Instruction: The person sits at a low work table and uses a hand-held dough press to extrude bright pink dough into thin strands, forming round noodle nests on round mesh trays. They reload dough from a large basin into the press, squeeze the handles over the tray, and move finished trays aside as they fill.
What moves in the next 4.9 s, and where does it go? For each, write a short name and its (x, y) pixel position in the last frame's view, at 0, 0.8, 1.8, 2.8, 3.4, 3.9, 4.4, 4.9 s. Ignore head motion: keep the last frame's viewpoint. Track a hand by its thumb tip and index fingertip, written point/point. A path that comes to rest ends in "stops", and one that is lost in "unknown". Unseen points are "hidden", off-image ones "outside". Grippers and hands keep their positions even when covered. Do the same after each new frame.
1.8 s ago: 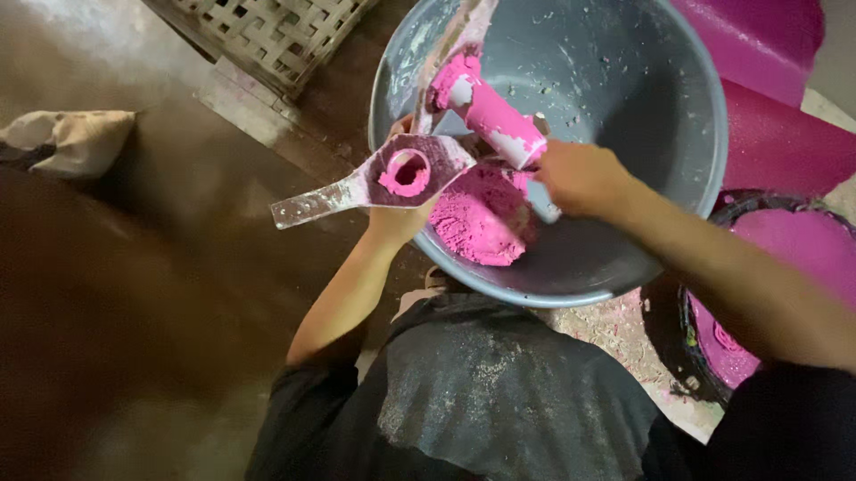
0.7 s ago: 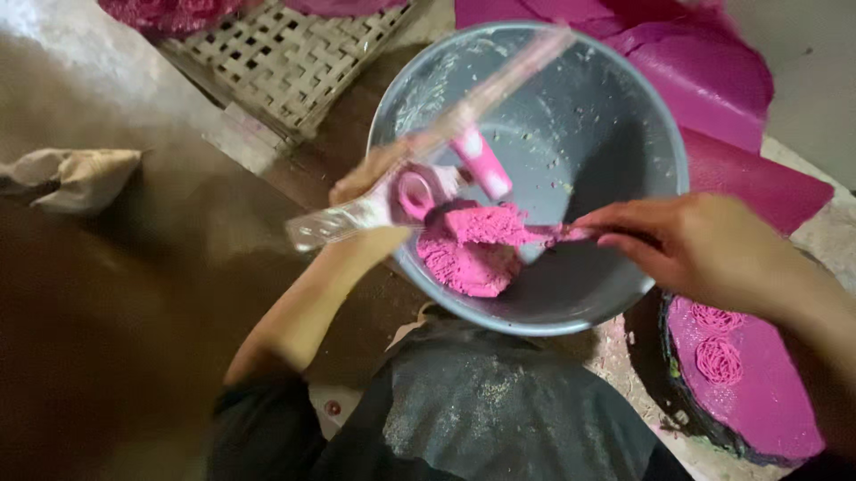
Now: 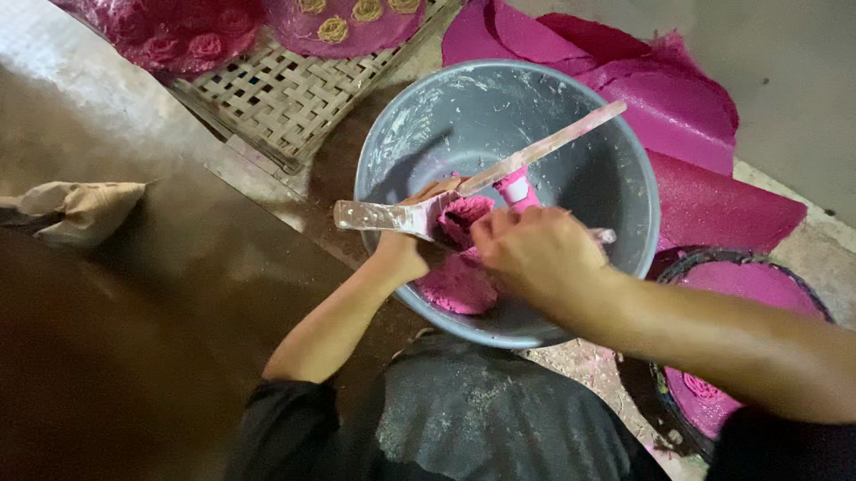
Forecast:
hand-held dough press: (457, 203) (424, 197) (392, 166) (500, 187) (471, 254) (508, 263) outside outside
wooden-handled spatula: (555, 232) (502, 210) (462, 166) hidden hidden hidden (478, 296) (478, 296)
dark-rimmed round tray with pink mesh: (742, 341) (742, 341) (742, 341) (742, 341) (742, 341) (742, 341) (806, 409) (715, 372)
scoop of pink dough: (465, 218) (429, 210) (396, 182) hidden hidden hidden hidden hidden
left hand: (458, 241)/(459, 188) (437, 228)/(435, 183) (416, 184)/(404, 150) (469, 243)/(483, 238) (468, 240)/(487, 225) (489, 276)/(501, 239) (691, 291)/(699, 267) (596, 332)/(587, 312)
right hand: (514, 248)/(508, 227) (567, 228)/(551, 215) (516, 229)/(499, 180) (536, 196)/(564, 123) (496, 281)/(491, 253) (567, 366)/(525, 300) outside outside

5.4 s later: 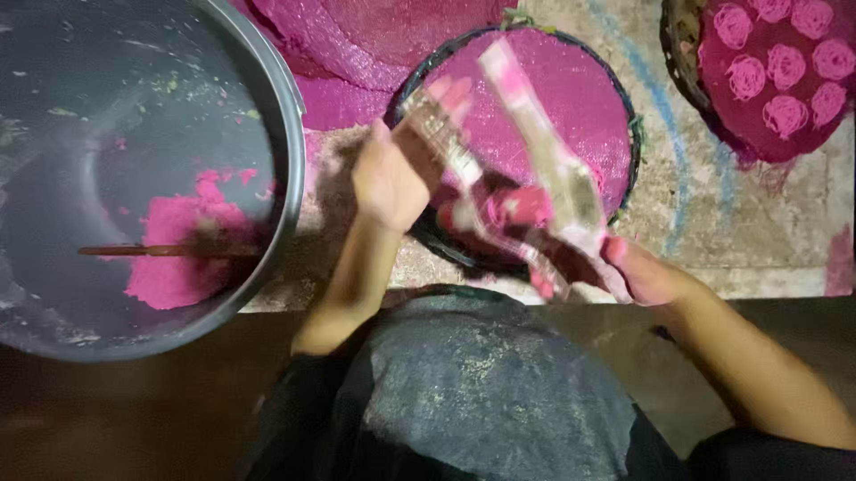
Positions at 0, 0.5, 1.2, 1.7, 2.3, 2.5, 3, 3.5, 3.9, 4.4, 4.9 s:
hand-held dough press: (522, 200) (557, 191) (519, 169) (527, 154) (542, 143) (508, 169) (496, 116) (496, 99) (496, 81) (506, 100) (497, 53)
left hand: (384, 130)/(433, 92) (446, 110)/(476, 75) (411, 60)/(434, 71) (423, 35)/(469, 43) (420, 137)/(417, 114) (355, 74)/(433, 29) (352, 24)/(390, 36) (353, 10)/(387, 22) (409, 30)/(450, 58) (378, 42)/(423, 32) outside
right hand: (613, 241)/(538, 253) (631, 215)/(584, 236) (582, 205)/(574, 232) (584, 187)/(569, 224) (611, 175)/(567, 216) (580, 176)/(560, 224) (554, 127)/(558, 180) (554, 110)/(565, 160) (551, 95)/(533, 120) (576, 111)/(550, 163) (548, 75)/(551, 113)

